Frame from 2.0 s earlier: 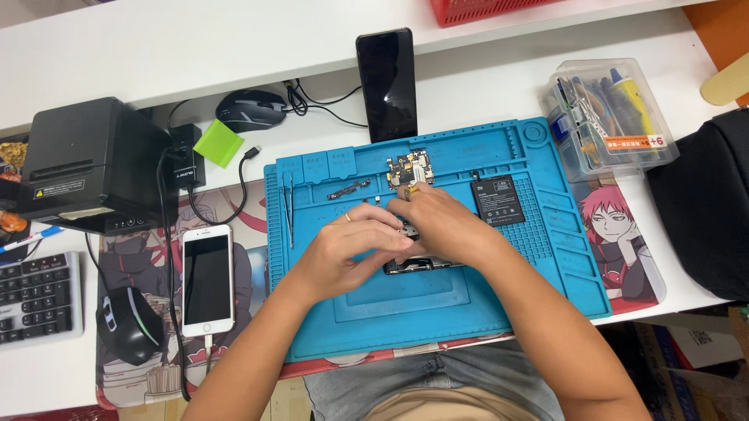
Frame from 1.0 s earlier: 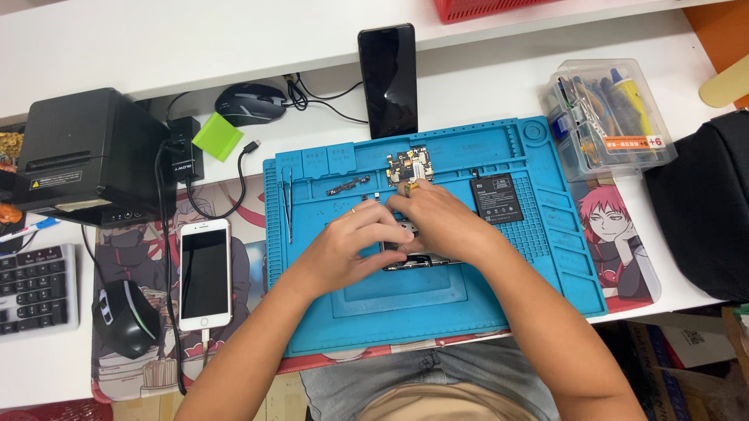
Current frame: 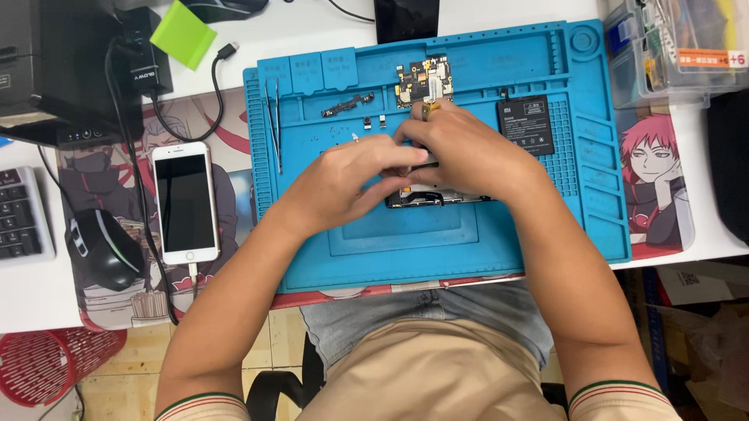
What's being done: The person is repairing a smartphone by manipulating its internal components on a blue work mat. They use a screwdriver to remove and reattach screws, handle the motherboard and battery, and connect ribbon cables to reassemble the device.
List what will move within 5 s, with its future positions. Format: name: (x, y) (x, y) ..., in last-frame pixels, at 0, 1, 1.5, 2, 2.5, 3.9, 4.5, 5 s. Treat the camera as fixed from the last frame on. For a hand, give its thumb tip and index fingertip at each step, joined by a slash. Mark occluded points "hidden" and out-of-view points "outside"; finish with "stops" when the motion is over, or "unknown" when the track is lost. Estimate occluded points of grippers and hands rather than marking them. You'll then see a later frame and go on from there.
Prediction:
gold precision screwdriver: hidden (394, 154) (402, 164) hidden hidden hidden hidden (324, 104)
left hand: (407, 176)/(423, 161) (396, 173)/(399, 133) (402, 181)/(409, 145) (408, 180)/(424, 169) (405, 177)/(426, 160) (419, 184)/(425, 165) (412, 184)/(429, 176) (334, 108)/(320, 66)
right hand: (409, 187)/(406, 152) (416, 181)/(422, 153) (410, 181)/(415, 153) (414, 174)/(405, 149) (405, 177)/(418, 160) (411, 178)/(412, 154) (408, 183)/(405, 150) (414, 182)/(403, 147)

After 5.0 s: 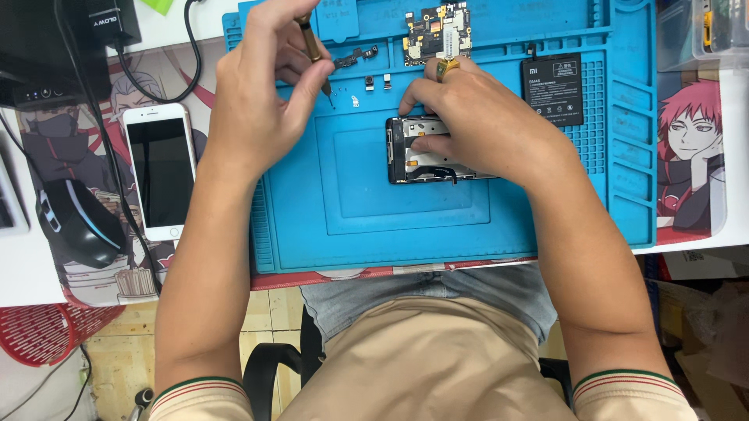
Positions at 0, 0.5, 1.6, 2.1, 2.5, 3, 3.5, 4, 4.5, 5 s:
gold precision screwdriver: (316, 56) (317, 54) (332, 60) (334, 60) (336, 62) (333, 61) (332, 62) (349, 79) (389, 103) (401, 115)
left hand: (329, 63)/(310, 5) (329, 55)/outside (342, 65)/(294, 7) (347, 70)/(300, 11) (350, 74)/(304, 17) (347, 73)/(300, 13) (346, 72)/(300, 15) (368, 91)/(323, 37) (402, 121)/(393, 74) (412, 125)/(414, 93)
right hand: (419, 152)/(407, 111) (402, 138)/(398, 102) (386, 121)/(396, 120) (383, 123)/(395, 118) (383, 126)/(395, 119) (385, 124)/(396, 121) (385, 122)/(396, 120) (387, 138)/(393, 106) (425, 123)/(415, 114) (425, 121)/(421, 117)

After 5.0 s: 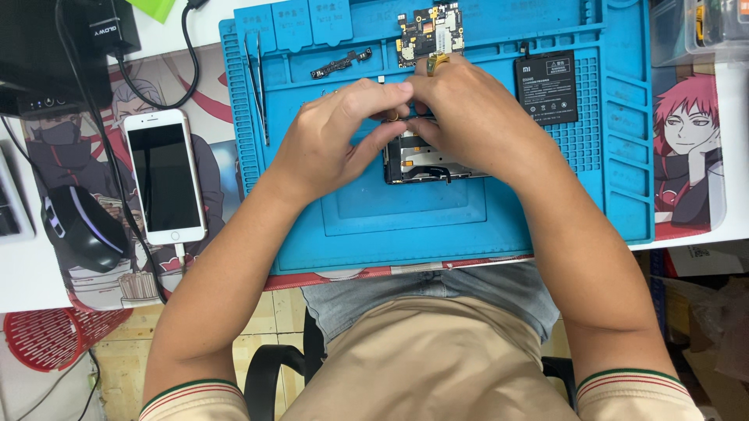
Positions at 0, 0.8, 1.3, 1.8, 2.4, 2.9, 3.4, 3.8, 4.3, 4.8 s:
gold precision screwdriver: (392, 115) hidden hidden hidden (393, 113) (349, 77) hidden hidden hidden hidden
opened smartphone chassis: (448, 149) (448, 149) (448, 149) (448, 149) (448, 149) (444, 151) (430, 150) (424, 144) (421, 145) (417, 138)
left hand: (404, 125)/(404, 93) (409, 132)/(411, 109) (395, 117)/(410, 109) (409, 125)/(412, 109) (400, 124)/(408, 93) (362, 84)/(339, 36) (377, 116)/(384, 95) (370, 121)/(378, 101) (367, 121)/(384, 107) (347, 120)/(386, 102)
right hand: (419, 121)/(415, 116) (405, 117)/(423, 118) (407, 117)/(421, 118) (405, 119)/(424, 117) (404, 113)/(415, 116) (456, 190)/(433, 118) (439, 190)/(419, 113) (431, 167)/(375, 118) (423, 159)/(398, 105) (422, 158)/(408, 99)

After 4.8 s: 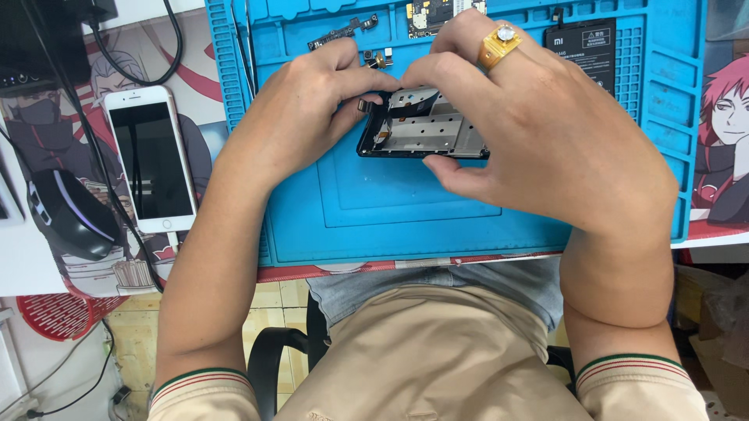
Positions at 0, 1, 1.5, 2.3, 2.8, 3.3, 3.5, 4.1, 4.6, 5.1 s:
gold precision screwdriver: hidden (260, 34) (242, 81) (227, 117) hidden hidden hidden (186, 105) stops
opened smartphone chassis: (431, 124) (400, 7) (448, 39) (444, 149) stops
phone motherboard: (444, 12) (444, 12) (444, 12) (444, 12) (444, 12) (442, 5) (438, 5) (378, 126) (383, 132) (332, 141)
left hand: (351, 101)/(396, 80) (326, 27)/(327, 43) (221, 5)/outside (230, 66)/(219, 43) (310, 64)/(313, 62) (290, 40)/(300, 36) (297, 43)/(305, 38) (393, 149)/(384, 55) (383, 149)/(371, 108) (332, 164)/(326, 125)
right hand: (436, 149)/(423, 81) (431, 38)/outside outside (410, 130)/(398, 113) (418, 104)/(408, 102) (457, 14)/outside (460, 15)/outside (399, 71)/(399, 66) (394, 76)/(410, 57) (393, 120)/(385, 103)

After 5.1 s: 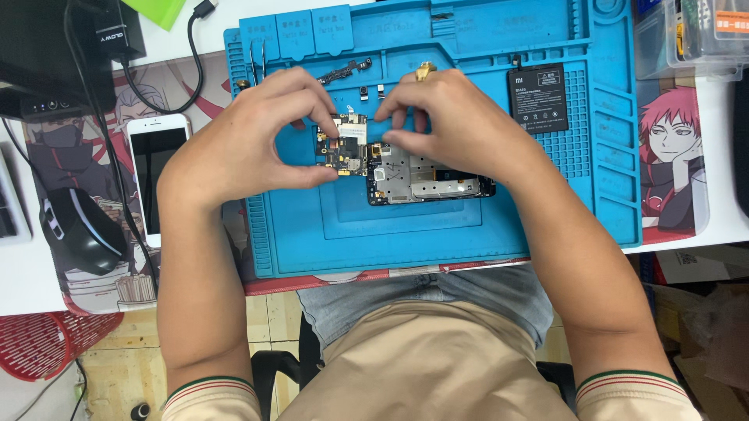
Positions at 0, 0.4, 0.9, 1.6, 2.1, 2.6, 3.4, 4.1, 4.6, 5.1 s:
phone motherboard: (342, 145) (365, 174) (351, 162) (370, 171) (370, 170) (381, 171) stops
left hand: (334, 175)/(330, 142) (358, 202)/(359, 165) (338, 187)/(344, 150) (368, 199)/(369, 159) (367, 195)/(363, 155) (374, 196)/(374, 158) (381, 210)/(377, 161) (375, 215)/(380, 158) (375, 213)/(383, 167) (384, 186)/(385, 170)
right hand: (385, 141)/(379, 127) (380, 139)/(383, 137) (395, 197)/(377, 136) (405, 201)/(396, 122) (397, 216)/(394, 119) (400, 216)/(417, 121) stops

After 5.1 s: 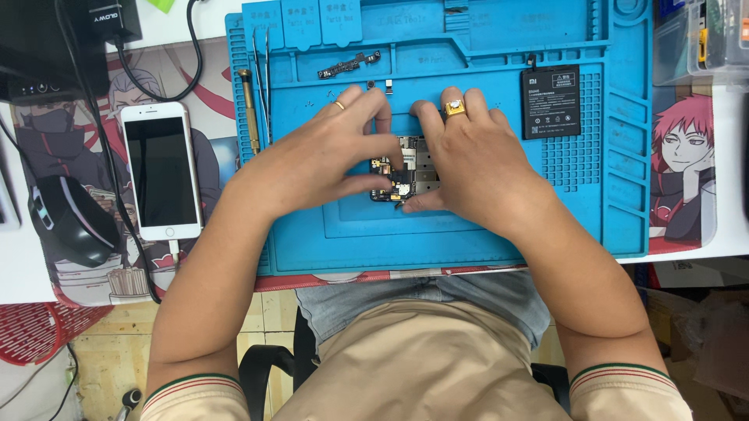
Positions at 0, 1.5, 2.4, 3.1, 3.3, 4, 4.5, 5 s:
opened smartphone chassis: (433, 168) (433, 172) (419, 134) (415, 105) (404, 110) (400, 114) stops
phone motherboard: (393, 170) (394, 172) (397, 105) (394, 62) (384, 70) (383, 77) (385, 89) (386, 90)
left hand: (392, 185)/(394, 170) (383, 175)/(372, 144) (402, 111)/(395, 70) (412, 55)/(425, 24) (401, 57)/(407, 45) (405, 70)/(409, 42) (412, 81)/(418, 57) (411, 85)/(417, 58)
right hand: (406, 215)/(423, 119) (406, 197)/(417, 148) (380, 147)/(410, 96) (428, 78)/(420, 66) (413, 84)/(412, 80) (438, 69)/(418, 64) (430, 73)/(427, 82) (431, 82)/(424, 78)

